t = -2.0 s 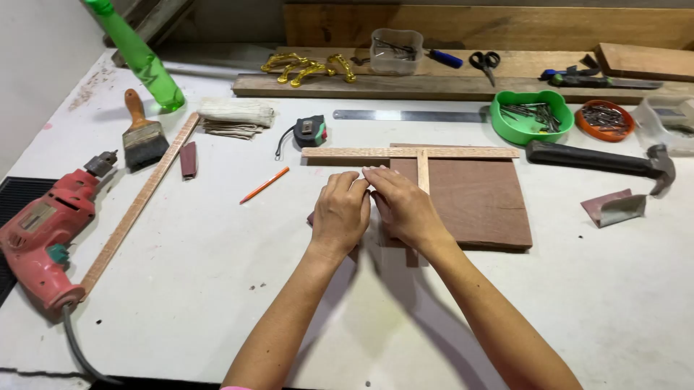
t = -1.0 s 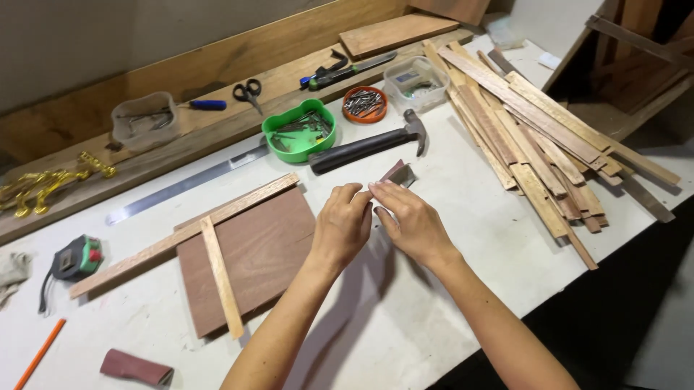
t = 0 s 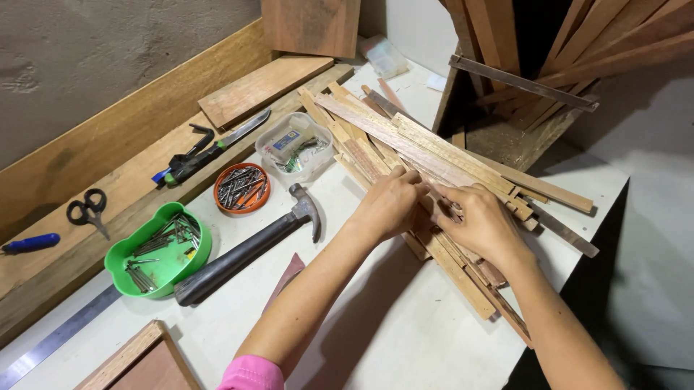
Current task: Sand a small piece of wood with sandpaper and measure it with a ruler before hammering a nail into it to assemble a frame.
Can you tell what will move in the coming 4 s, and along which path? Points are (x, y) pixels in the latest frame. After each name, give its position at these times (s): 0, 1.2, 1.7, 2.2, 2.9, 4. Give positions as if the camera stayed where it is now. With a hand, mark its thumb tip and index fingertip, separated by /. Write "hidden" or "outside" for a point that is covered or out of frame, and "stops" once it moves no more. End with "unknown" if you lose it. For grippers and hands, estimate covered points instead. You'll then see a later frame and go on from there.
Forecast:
short light wooden strip: hidden (449, 192) (445, 190) (427, 198) (344, 313) (319, 343)
left hand: (414, 209)/(428, 192) (417, 204)/(422, 195) (414, 202)/(431, 179) (411, 205)/(421, 192) (323, 324)/(330, 315) (305, 355)/(299, 351)
right hand: (441, 217)/(441, 185) (457, 210)/(454, 195) (458, 206)/(457, 187) (440, 208)/(435, 189) (359, 316)/(339, 298) (320, 343)/(301, 327)

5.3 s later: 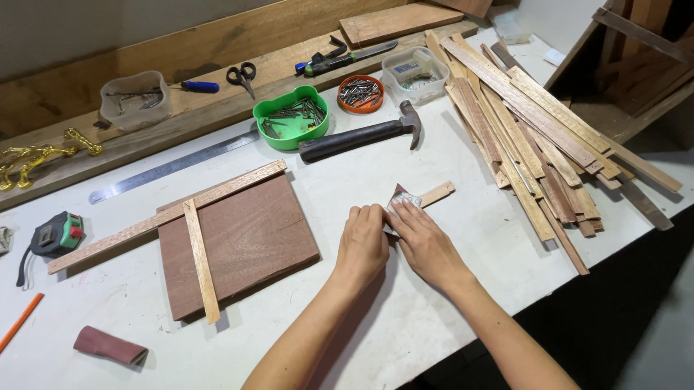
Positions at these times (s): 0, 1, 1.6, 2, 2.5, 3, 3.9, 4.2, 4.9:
short light wooden strip: (403, 209) (394, 205) (380, 198) stops
folded maroon sandpaper with grey backing: (403, 203) (430, 170) (399, 179) (384, 183) (407, 160) (385, 191) (388, 187) (415, 160) (419, 163)
left hand: (374, 229)/(379, 223) (374, 223)/(377, 212) (365, 220)/(368, 219) (361, 221)/(368, 221) (364, 220)/(369, 223) stops
right hand: (402, 235)/(389, 208) (424, 196)/(415, 171) (401, 204)/(384, 186) (389, 203)/(371, 183) (407, 182)/(393, 163) (386, 219)/(372, 199) (389, 214)/(376, 194) (414, 181)/(402, 163) (418, 186)/(406, 166)

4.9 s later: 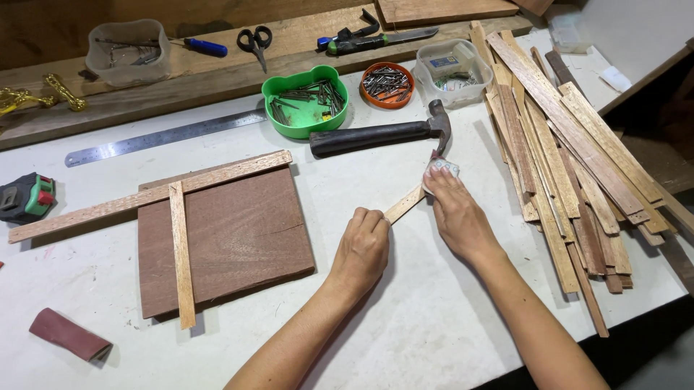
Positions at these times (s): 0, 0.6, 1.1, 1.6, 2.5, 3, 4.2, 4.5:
short light wooden strip: (400, 208) (404, 205) (413, 210) (411, 211) (413, 209) stops
folded maroon sandpaper with grey backing: (440, 171) (418, 184) (431, 185) (452, 176) (464, 171) (426, 194) (454, 183) (414, 206)
right hand: (436, 198)/(427, 174) (412, 215)/(402, 190) (430, 215)/(419, 186) (447, 205)/(437, 179) (459, 194)/(449, 172) (423, 227)/(413, 199) (448, 204)/(440, 182) (414, 241)/(403, 212)

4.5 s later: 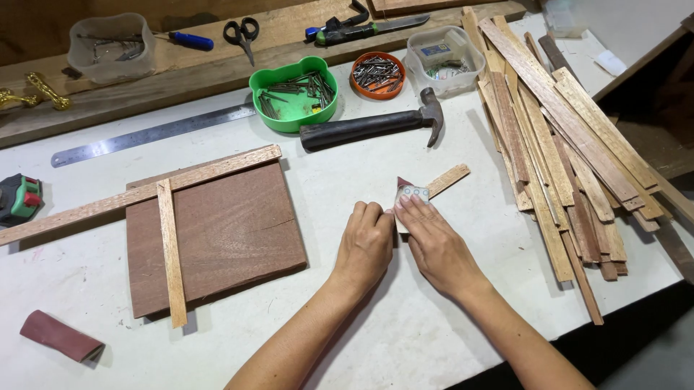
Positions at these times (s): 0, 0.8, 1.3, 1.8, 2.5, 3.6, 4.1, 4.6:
short light wooden strip: (413, 202) (413, 200) (412, 203) (412, 204) (413, 204) (436, 199) (457, 196) (449, 193)
folded maroon sandpaper with grey backing: (410, 197) (408, 195) (445, 171) (448, 172) (431, 183) (454, 191) (464, 191) (457, 186)
left hand: (383, 222)/(387, 221) (382, 223)/(385, 220) (378, 224)/(383, 222) (379, 225)/(386, 218) (384, 222)/(385, 224) (446, 215)/(453, 191) (448, 214)/(463, 193) (443, 210)/(453, 191)
right hand: (411, 233)/(398, 203) (409, 231)/(397, 201) (441, 196)/(432, 172) (442, 199)/(433, 174) (431, 216)/(420, 187) (463, 214)/(468, 191) (473, 224)/(477, 205) (461, 225)/(462, 212)

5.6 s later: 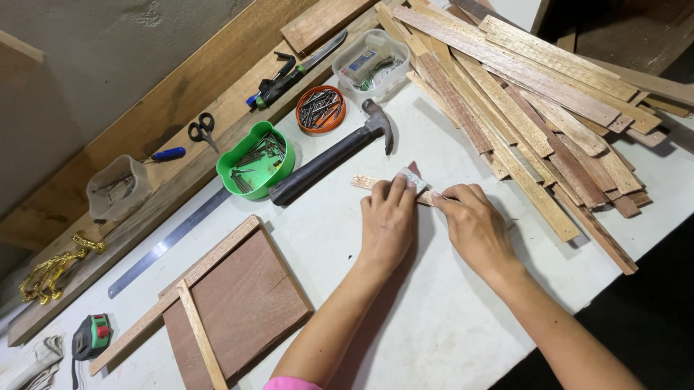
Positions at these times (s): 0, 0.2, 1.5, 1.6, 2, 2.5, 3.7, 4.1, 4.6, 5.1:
folded maroon sandpaper with grey backing: (411, 180) (375, 170) (420, 183) (394, 174) (366, 170) (393, 173) (384, 172) (387, 172) (393, 177) (358, 180)
left hand: (404, 208)/(409, 182) (368, 192)/(372, 172) (413, 212)/(417, 189) (389, 201)/(391, 179) (367, 184)/(366, 177) (391, 200)/(391, 179) (383, 197)/(381, 179) (386, 196)/(386, 180) (395, 198)/(389, 183) (354, 206)/(356, 185)
right hand: (445, 209)/(436, 200) (444, 208)/(436, 198) (448, 205)/(440, 197) (448, 206)/(441, 197) (446, 210)/(435, 189) (448, 207)/(437, 193) (449, 208)/(437, 194) (448, 205)/(436, 195) (432, 213)/(423, 197) (430, 222)/(420, 197)

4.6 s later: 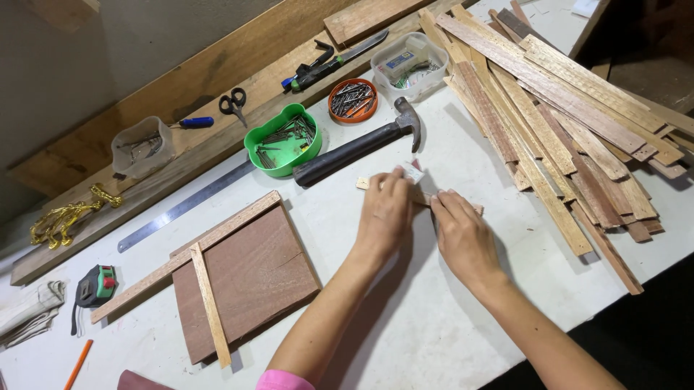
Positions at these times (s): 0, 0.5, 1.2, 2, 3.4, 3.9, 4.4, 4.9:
short light wooden strip: (421, 197) (415, 196) (413, 196) (415, 197) (406, 191) stops
folded maroon sandpaper with grey backing: (410, 175) (374, 175) (388, 179) (382, 178) (378, 175) (417, 181) (360, 175) (382, 176)
left hand: (409, 196)/(405, 181) (366, 199)/(372, 179) (380, 205)/(384, 182) (373, 204)/(379, 182) (372, 200)/(375, 183) (413, 210)/(414, 194) (358, 196)/(359, 186) (380, 202)/(380, 188)
right hand: (442, 217)/(435, 200) (439, 224)/(432, 199) (439, 223)/(430, 199) (448, 214)/(434, 204) (440, 201)/(431, 195) stops

